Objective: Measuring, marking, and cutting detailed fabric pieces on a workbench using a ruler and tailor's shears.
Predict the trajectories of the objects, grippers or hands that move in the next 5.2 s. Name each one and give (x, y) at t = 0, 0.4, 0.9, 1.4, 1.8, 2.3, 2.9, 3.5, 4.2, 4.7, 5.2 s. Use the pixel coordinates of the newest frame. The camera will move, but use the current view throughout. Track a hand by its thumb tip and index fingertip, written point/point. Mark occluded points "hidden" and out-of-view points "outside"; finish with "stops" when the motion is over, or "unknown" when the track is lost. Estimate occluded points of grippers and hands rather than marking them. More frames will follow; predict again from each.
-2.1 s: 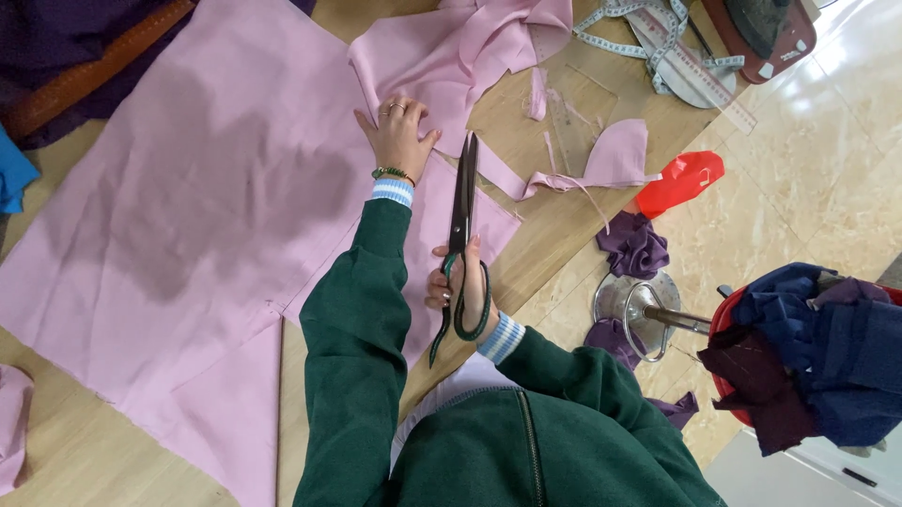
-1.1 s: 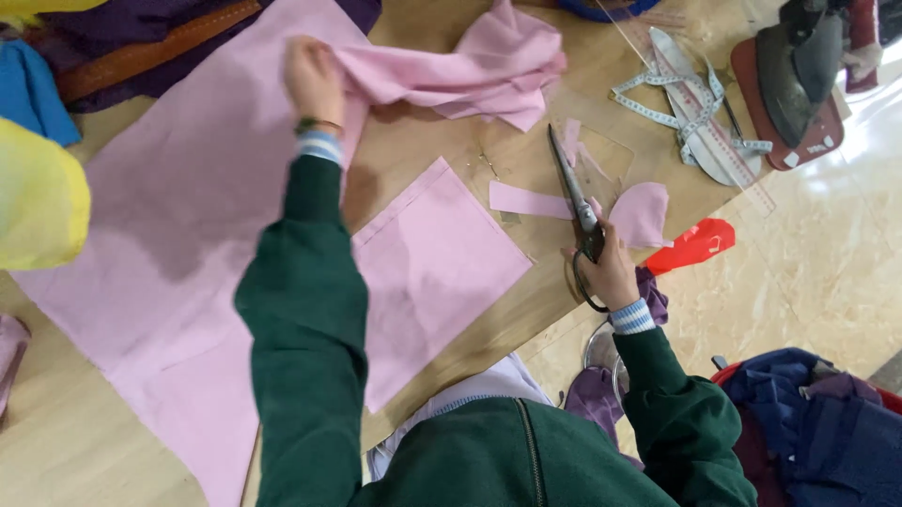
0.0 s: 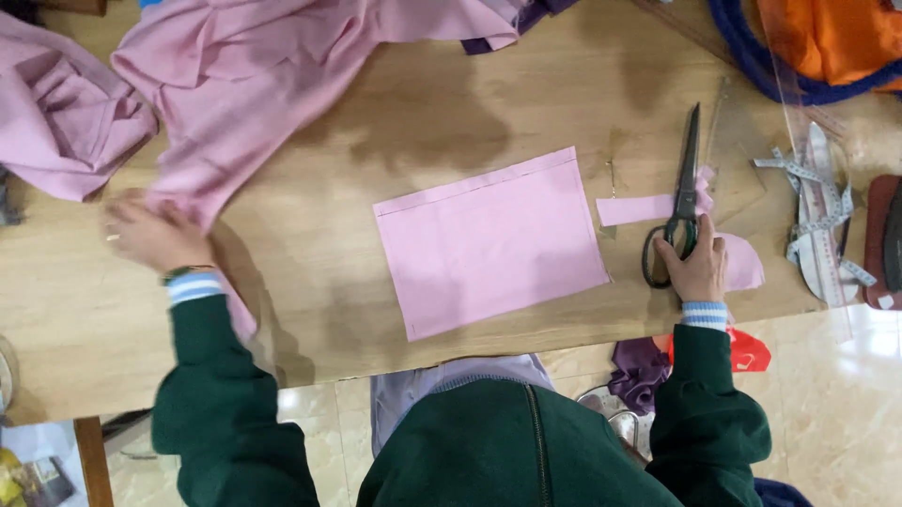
rectangular pink fabric piece: (489, 242) (489, 242) (489, 242) (489, 242) (489, 242) (489, 242) (489, 242) (494, 231) (506, 278) stops
black marking pencil: (862, 234) (862, 234) (862, 234) (872, 233) (880, 233) (552, 242) (589, 230) (596, 241) (636, 262) (607, 271) (610, 272)
left hand: (168, 205)/(101, 195) (463, 272)/(456, 227) (477, 271)/(475, 223) (480, 271)/(475, 226) (494, 258)/(480, 210) (527, 257)/(523, 210) (527, 257)/(521, 211) (524, 242)/(518, 200) (524, 293)/(523, 296) stops
right hand: (656, 243)/(705, 215) (658, 282)/(698, 260) (811, 277)/(819, 276) (855, 248)/(855, 250) (868, 257)/(868, 261) (536, 243)/(537, 239) (578, 231)/(579, 230) (585, 242)/(586, 239) (613, 262)/(610, 258) (590, 270)/(591, 270) (591, 272)/(594, 270)

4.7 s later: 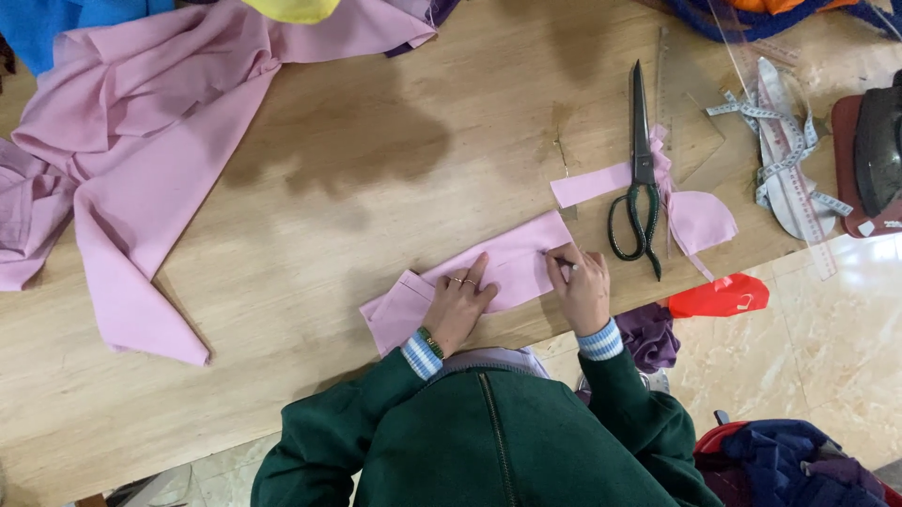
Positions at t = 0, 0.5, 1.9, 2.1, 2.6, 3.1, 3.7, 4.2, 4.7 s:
rectangular pink fabric piece: (472, 279) (474, 279) (482, 275) (478, 270) (460, 241) stops
black marking pencil: (561, 261) (564, 262) (546, 255) (524, 191) (527, 133) (570, 121) (570, 138) stops
left hand: (483, 291)/(492, 289) (483, 294)/(493, 290) (481, 266)/(479, 257) (451, 255)/(443, 229) (351, 225)/(341, 212) (341, 234)/(330, 235) (340, 235)/(327, 239) (341, 238)/(331, 246) (357, 257)/(354, 266)
right hand: (549, 258)/(550, 258) (551, 259)/(553, 258) (537, 255)/(536, 250) (514, 197)/(517, 190) (520, 139)/(526, 115) (572, 125)/(583, 102) (539, 159)/(550, 134) (483, 207)/(478, 182) (433, 250)/(420, 230)

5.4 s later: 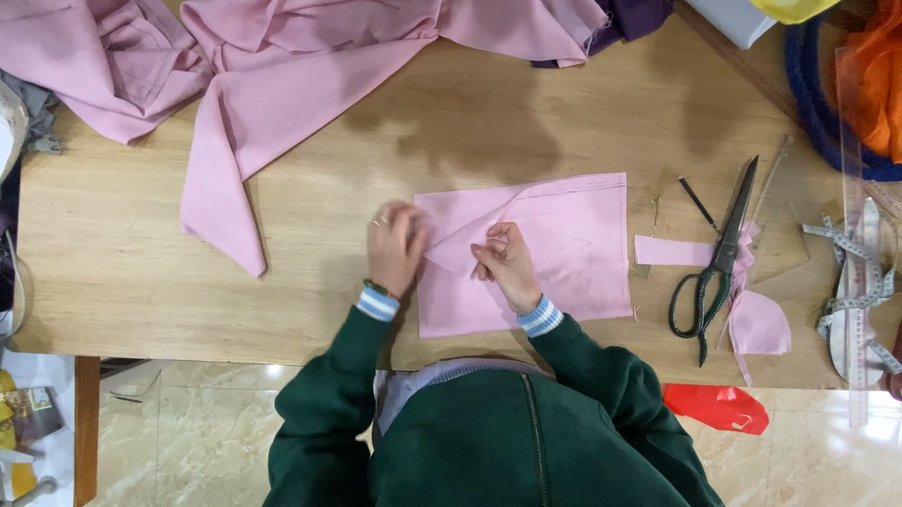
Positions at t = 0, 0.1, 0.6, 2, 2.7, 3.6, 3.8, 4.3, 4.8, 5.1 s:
rectangular pink fabric piece: (523, 256) (522, 255) (523, 256) (523, 253) (524, 251) (523, 249) (523, 249) (533, 239) (477, 281) (479, 198)
left hand: (430, 227)/(421, 213) (421, 213)/(407, 190) (431, 210)/(421, 209) (434, 201)/(426, 192) (475, 256)/(469, 253) (497, 234)/(482, 212) (517, 233)/(489, 219) (542, 237)/(550, 230) (409, 267)/(455, 244) (349, 109)/(384, 95)
right hand: (474, 246)/(489, 233) (484, 251)/(499, 236) (501, 271)/(513, 247) (495, 269)/(505, 244) (492, 263)/(506, 236) (508, 271)/(527, 246) (495, 265)/(509, 243) (466, 292)/(554, 271) (511, 309)/(530, 282) (608, 242)/(607, 217)

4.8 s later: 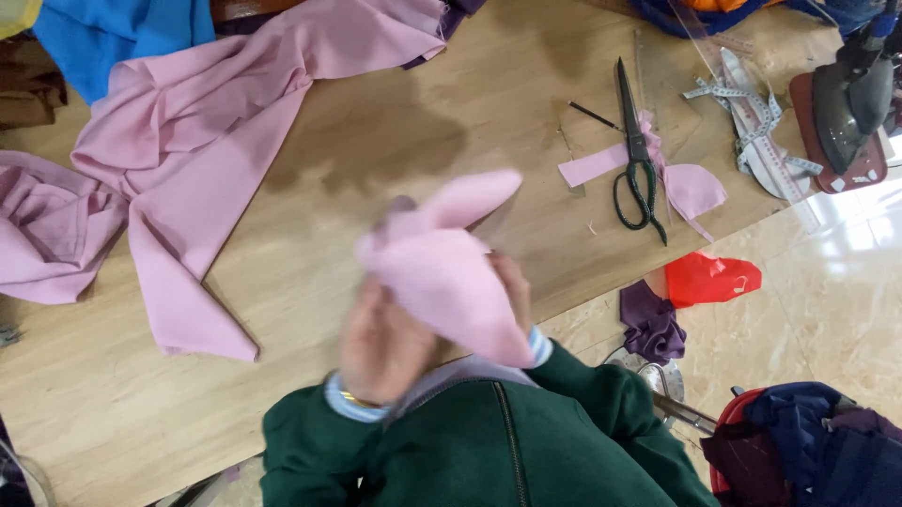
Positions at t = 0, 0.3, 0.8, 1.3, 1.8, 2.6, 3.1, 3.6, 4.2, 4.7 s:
rectangular pink fabric piece: (444, 261) (413, 192) (408, 168) (404, 168) (402, 176) (400, 181) (401, 176) (406, 196) (415, 210) (420, 211)
left hand: (376, 267)/(404, 230) (265, 169)/(290, 145) (313, 262)/(325, 253) (418, 283)/(411, 257) (341, 290)/(322, 283) (369, 300)/(351, 272) (380, 295)/(357, 262) (382, 306)/(362, 274) (408, 317)/(389, 284) (355, 338)/(346, 305)
right hand: (490, 276)/(493, 244) (536, 179)/(525, 159) (519, 237)/(519, 215) (525, 238)/(526, 218) (508, 239)/(512, 217) (519, 218)/(533, 194) (534, 196)/(554, 187) (555, 217)/(564, 210) (514, 263)/(518, 249) (524, 268)/(530, 250)

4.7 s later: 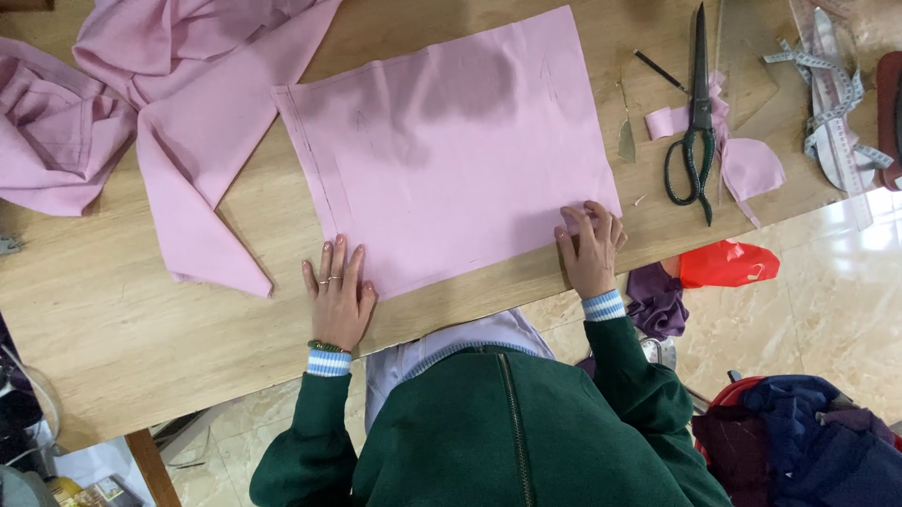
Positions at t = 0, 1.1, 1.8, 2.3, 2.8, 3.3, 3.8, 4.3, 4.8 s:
black tailor's shears: (700, 115) (700, 115) (696, 118) (707, 124) (688, 244) (641, 392) (680, 350) (671, 309) (611, 314)
rectangular pink fabric piece: (451, 155) (443, 154) (447, 155) (447, 155) (453, 158) (465, 155) (463, 149) (468, 96) (445, 150)
left hand: (370, 283)/(364, 248) (413, 267)/(404, 240) (488, 303)/(483, 294) (486, 295)/(483, 281) (390, 156)/(398, 125) (520, 118)/(539, 92) (523, 29)/(511, 17) (398, 117)/(393, 66) (413, 225)/(390, 175)
right hand: (556, 230)/(565, 211) (578, 131)/(592, 108) (682, 186)/(704, 159) (701, 184)/(731, 157) (625, 298)/(668, 272) (579, 436)/(621, 414) (630, 400)/(660, 378) (634, 361)/(658, 335) (566, 369)/(596, 337)

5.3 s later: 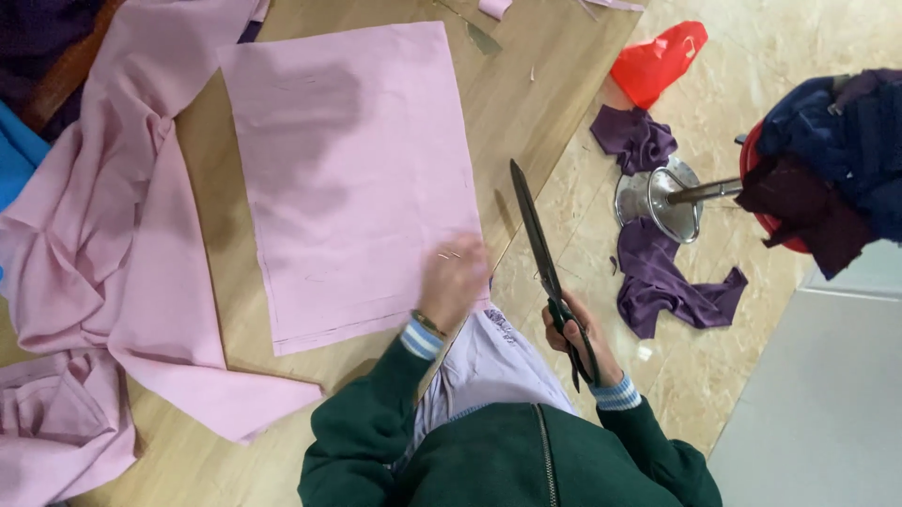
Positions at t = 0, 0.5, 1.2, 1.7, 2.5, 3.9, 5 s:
black tailor's shears: (548, 276) (530, 291) (510, 295) (486, 272) (484, 271) (533, 254) (529, 177)
rectangular pink fabric piece: (359, 186) (354, 190) (352, 187) (345, 188) (343, 187) (357, 187) (336, 205)
left hand: (489, 264)/(488, 254) (493, 268)/(481, 238) (467, 275)/(476, 248) (457, 277)/(472, 251) (457, 278)/(472, 250) (461, 275)/(439, 248) (387, 210)/(345, 190)
right hand: (568, 322)/(549, 283) (545, 328)/(532, 295) (524, 316)/(507, 293) (490, 286)/(487, 273) (483, 280)/(477, 261) (553, 261)/(535, 286) (558, 173)/(546, 214)

